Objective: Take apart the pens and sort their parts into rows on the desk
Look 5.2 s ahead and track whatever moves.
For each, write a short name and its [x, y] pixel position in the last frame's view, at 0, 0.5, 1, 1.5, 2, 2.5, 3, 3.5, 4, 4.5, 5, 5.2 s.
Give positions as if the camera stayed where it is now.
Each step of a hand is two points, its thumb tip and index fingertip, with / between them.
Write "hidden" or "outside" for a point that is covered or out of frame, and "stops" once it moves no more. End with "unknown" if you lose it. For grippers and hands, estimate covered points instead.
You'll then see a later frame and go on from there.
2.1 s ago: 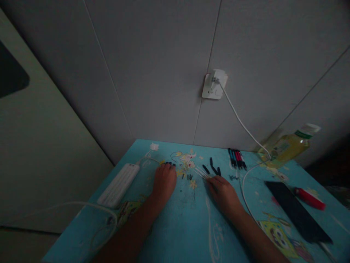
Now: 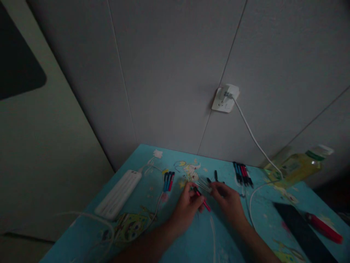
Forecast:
red pen barrel: [202, 199] [205, 194] [207, 195] [206, 195] [207, 198] [201, 210] [201, 208] [188, 192] [182, 190] [195, 213] hidden hidden
white ink refill: hidden hidden hidden hidden hidden hidden hidden hidden [210, 187] [212, 184] [201, 199] [200, 202]
left hand: [203, 195]/[199, 188] [203, 194]/[198, 194] [206, 196]/[197, 196] [205, 196]/[198, 195] [205, 198]/[199, 196] [197, 214]/[201, 210] [197, 213]/[199, 212] [190, 196]/[193, 197] [183, 184]/[186, 184] [198, 216]/[192, 216] [190, 199]/[191, 197] [189, 198]/[192, 194]
right hand: [212, 185]/[209, 185] [214, 202]/[206, 200] [219, 201]/[211, 193] [218, 202]/[212, 195] [219, 203]/[212, 198] [211, 212]/[207, 206] [210, 216]/[203, 206] [215, 197]/[212, 195] [213, 197]/[213, 198] [214, 196]/[213, 197] [216, 200]/[214, 203] [215, 201]/[213, 204]

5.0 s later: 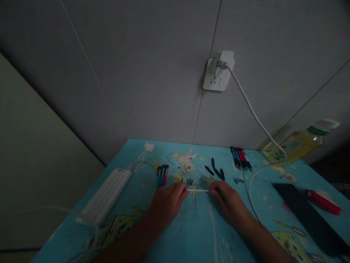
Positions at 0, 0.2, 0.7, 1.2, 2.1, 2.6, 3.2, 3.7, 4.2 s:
white ink refill: [198, 191] [197, 194] [199, 192] [197, 199] [188, 183] [189, 183] [188, 184] [190, 185] [190, 188]
left hand: [186, 192]/[187, 191] [185, 192]/[188, 187] [186, 195]/[186, 197] [190, 204]/[192, 199] [183, 188]/[183, 193] [184, 189]/[189, 182] [184, 190]/[186, 190] [186, 190]/[185, 194] [184, 192]/[188, 193]
right hand: [214, 190]/[212, 194] [213, 192]/[211, 195] [215, 190]/[212, 193] [204, 200]/[201, 199] [193, 189]/[191, 182] [195, 187]/[194, 183] [196, 187]/[194, 186] stops

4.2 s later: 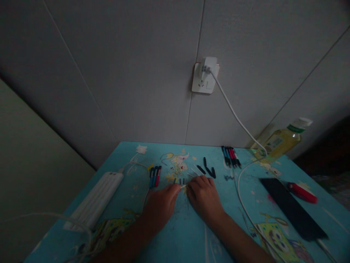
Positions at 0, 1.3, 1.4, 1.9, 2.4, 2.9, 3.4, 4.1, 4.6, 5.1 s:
white ink refill: [183, 187] [184, 189] [186, 191] [186, 196] stops
left hand: [176, 191]/[181, 192] [178, 194]/[181, 198] [180, 196]/[181, 201] [184, 199]/[188, 198] [185, 201]/[189, 200] [185, 199]/[189, 195] [184, 200]/[189, 195] [184, 200]/[189, 194] [184, 201]/[189, 197] [183, 200]/[189, 193]
right hand: [189, 187]/[188, 187] [191, 192]/[189, 192] [190, 195]/[187, 191] [194, 195]/[188, 193] [194, 196]/[187, 195] [194, 196]/[189, 197] stops

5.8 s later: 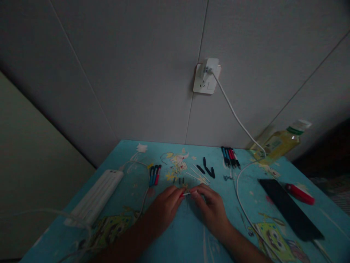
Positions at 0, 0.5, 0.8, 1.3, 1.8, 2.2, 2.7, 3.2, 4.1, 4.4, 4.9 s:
red pen barrel: [181, 197] [183, 197] [183, 197] [182, 197] [183, 197] [183, 198] [183, 197] [182, 198] [179, 192] [176, 190] [176, 191]
white ink refill: [186, 194] [187, 194] [187, 194] [187, 194] [188, 194] [187, 195] [187, 195] [186, 195] [192, 187] [198, 177] [191, 181]
left hand: [183, 198]/[188, 192] [184, 199]/[189, 193] [184, 199]/[189, 193] [184, 198]/[189, 193] [185, 199]/[190, 195] [185, 200]/[189, 197] [184, 200]/[189, 196] [184, 200]/[188, 197] [180, 193]/[185, 192] [176, 190]/[182, 185] [175, 183]/[177, 183]
right hand: [194, 194]/[189, 197] [194, 193]/[189, 195] [195, 194]/[189, 196] [195, 194]/[189, 196] [195, 194]/[189, 194] [195, 195]/[189, 195] [194, 195]/[190, 200] [192, 196]/[187, 198] [206, 185]/[202, 185] [209, 181]/[205, 178] [197, 193]/[191, 191]

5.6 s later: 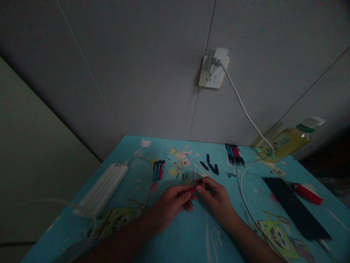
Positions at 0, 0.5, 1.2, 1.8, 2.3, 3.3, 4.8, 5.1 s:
red pen barrel: [192, 189] [200, 180] [195, 183] [187, 185] [173, 178] hidden hidden hidden
white ink refill: [195, 173] [195, 173] [195, 173] [195, 173] [195, 173] [191, 178] [187, 192] [188, 185]
left hand: [192, 192]/[196, 191] [190, 186]/[193, 181] [185, 182]/[192, 181] [180, 180]/[185, 183] [168, 175]/[173, 174] [175, 178]/[177, 179] [184, 195]/[181, 193] [182, 190]/[181, 192]
right hand: [198, 187]/[197, 189] [209, 176]/[204, 175] [205, 180]/[200, 178] [195, 189]/[193, 186] [194, 190]/[197, 192] [205, 185]/[204, 189] [193, 193]/[190, 193] [200, 184]/[197, 178]

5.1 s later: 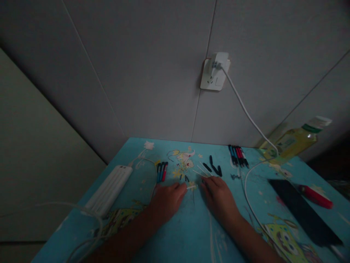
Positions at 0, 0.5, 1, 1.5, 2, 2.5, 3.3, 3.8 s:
black pen grip tip: [220, 171] [220, 171] [220, 171] [220, 171] [220, 171] [220, 171] [213, 170] [201, 182]
right hand: [203, 186]/[200, 180] [206, 186]/[204, 187] [204, 187]/[200, 187] [202, 189]/[197, 190] [201, 190]/[197, 184] [205, 187]/[201, 181] [218, 177]/[216, 175] [210, 187]/[208, 183]

